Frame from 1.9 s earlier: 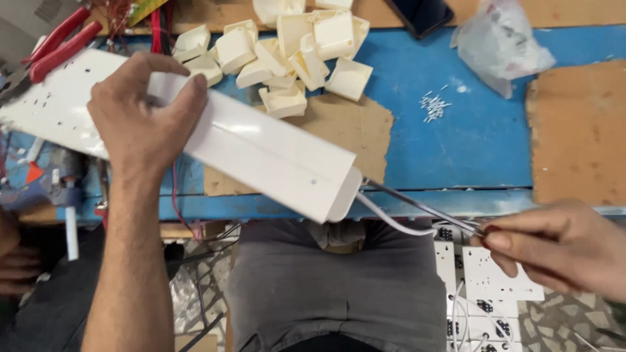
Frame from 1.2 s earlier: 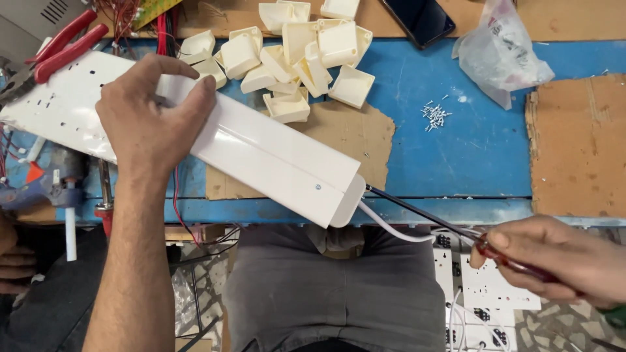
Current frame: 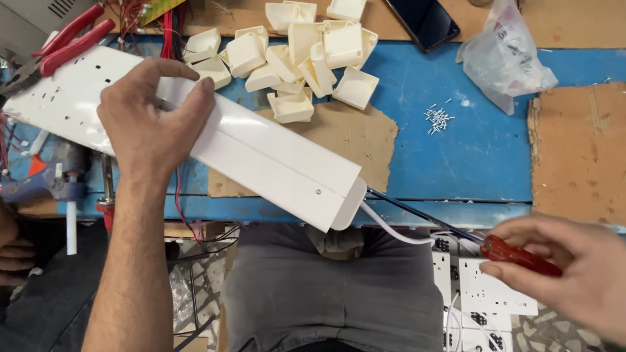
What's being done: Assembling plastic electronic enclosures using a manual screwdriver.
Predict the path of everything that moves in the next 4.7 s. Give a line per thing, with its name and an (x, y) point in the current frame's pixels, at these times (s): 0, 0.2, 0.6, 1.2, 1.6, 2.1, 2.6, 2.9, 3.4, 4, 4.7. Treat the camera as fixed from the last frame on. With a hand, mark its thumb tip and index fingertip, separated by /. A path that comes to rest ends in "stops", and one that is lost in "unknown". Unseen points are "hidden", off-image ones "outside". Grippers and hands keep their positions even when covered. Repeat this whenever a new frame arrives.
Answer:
red-handled screwdriver: (477, 241) (472, 243) (479, 235) (474, 238) (475, 237) (495, 243) (439, 286) (430, 286) (444, 276) (435, 278) (444, 282)
right hand: (492, 263)/(486, 250) (487, 261)/(493, 230) (487, 267)/(490, 243) (489, 252)/(488, 228) (486, 265)/(485, 244) (504, 268)/(503, 251) (449, 314)/(448, 285) (439, 313)/(438, 284) (465, 293)/(472, 270) (452, 291)/(453, 279) (463, 300)/(466, 293)

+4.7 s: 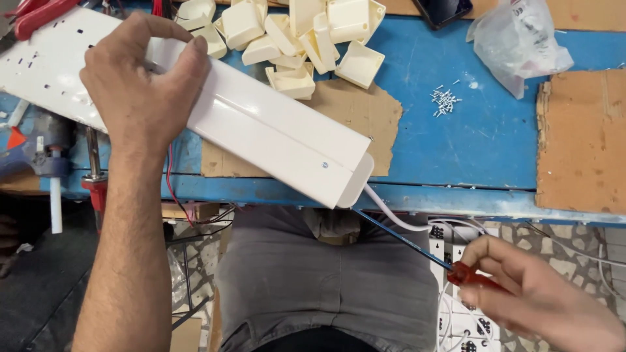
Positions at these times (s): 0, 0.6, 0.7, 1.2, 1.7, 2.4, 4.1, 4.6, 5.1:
red-handled screwdriver: (446, 267) (451, 258) (448, 259) (444, 261) (437, 255) (531, 147) (539, 151) stops
white enclosure with cable: (266, 130) (266, 130) (268, 130) (266, 129) (264, 128) (262, 130) (274, 134) (283, 151) (282, 182)
right hand: (465, 285)/(468, 279) (465, 290)/(473, 266) (464, 281)/(470, 256) (459, 287)/(463, 261) (464, 275)/(461, 266) (533, 171)/(553, 163) (318, 204)/(357, 151) (301, 212)/(315, 168) outside/(312, 311)

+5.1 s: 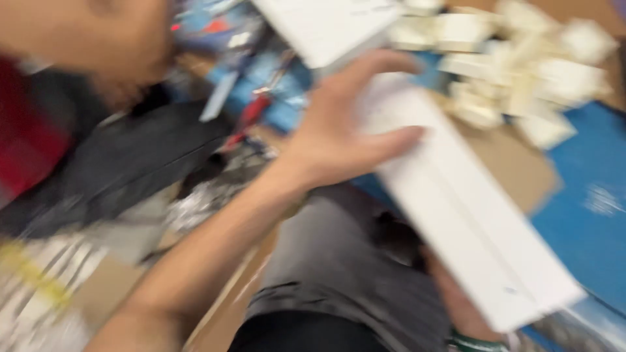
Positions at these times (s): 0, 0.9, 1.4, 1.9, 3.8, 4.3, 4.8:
white enclosure with cable: (465, 200) outside outside outside outside outside outside
left hand: (413, 135)/(409, 67) (478, 284)/(467, 233) outside/(541, 348) (556, 330)/(501, 299) unknown
right hand: outside/(380, 321) outside outside outside outside outside outside

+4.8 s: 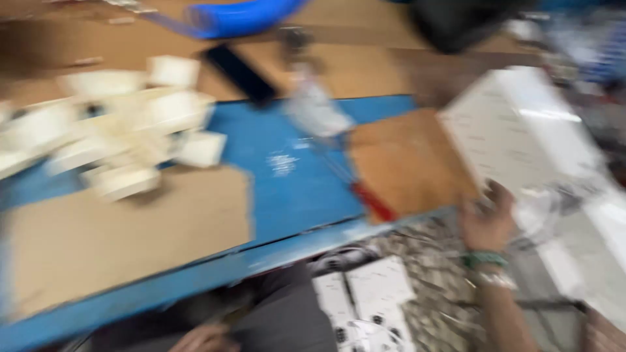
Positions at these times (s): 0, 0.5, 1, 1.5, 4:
left hand: (231, 344)/(233, 336) outside/(218, 344) outside outside/(219, 350) outside/(218, 344)
right hand: (461, 193)/(492, 182) (312, 247)/(315, 239) (337, 315)/(338, 311) (301, 338)/(308, 340) (336, 332)/(320, 305)

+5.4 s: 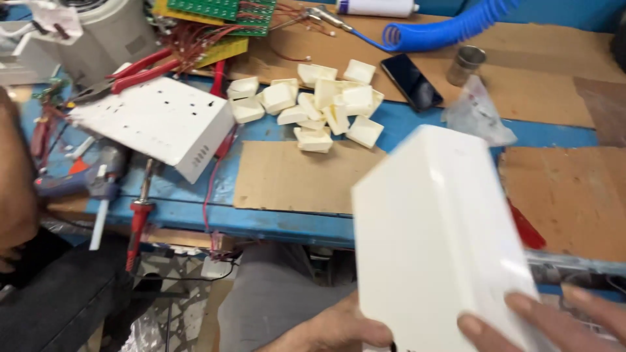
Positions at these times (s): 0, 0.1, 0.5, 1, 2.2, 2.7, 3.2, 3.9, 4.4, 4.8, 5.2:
red-handled screwdriver: (523, 227) (523, 227) (523, 227) (523, 227) (523, 227) (523, 227) (523, 227) (523, 227) (523, 227) (523, 227) (500, 206)
white enclosure with cable: hidden (404, 240) (313, 210) (298, 168) (311, 160) stops
cream plastic end cap: (364, 132) (364, 132) (364, 132) (364, 132) (362, 135) (427, 239) (385, 320) (383, 320) (381, 287) (385, 289) (393, 294)

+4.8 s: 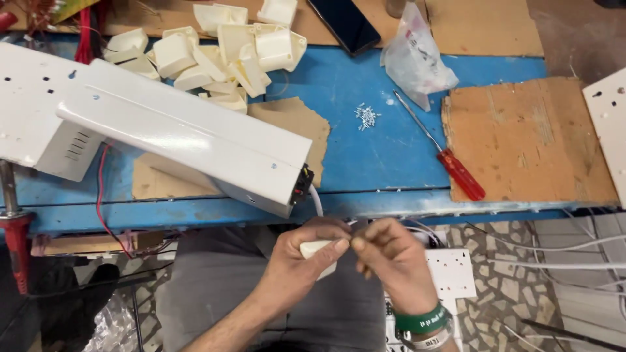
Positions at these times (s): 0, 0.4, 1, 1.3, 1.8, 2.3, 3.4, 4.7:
red-handled screwdriver: (440, 151) (440, 151) (437, 291) (435, 290) (435, 288) (437, 287) (415, 229) (457, 261)
cream plastic end cap: (320, 257) (326, 262) (352, 229) (351, 231) (349, 229) (346, 227) (366, 245) (345, 191)
small silver screw: hidden (347, 222) (366, 204) (363, 204) (364, 201) (361, 199) (413, 103) (347, 179)
left hand: (342, 244)/(349, 241) (342, 241)/(351, 239) (355, 195)/(364, 195) (353, 197)/(361, 198) (352, 196)/(360, 199) (351, 196)/(360, 196) (372, 234)/(375, 206) (322, 217)/(367, 123)
right hand: (365, 238)/(373, 233) (445, 170)/(456, 153) (449, 308)/(457, 290) (447, 307)/(454, 289) (448, 306)/(454, 288) (447, 308)/(460, 284) (363, 280)/(390, 248) (468, 278)/(476, 252)

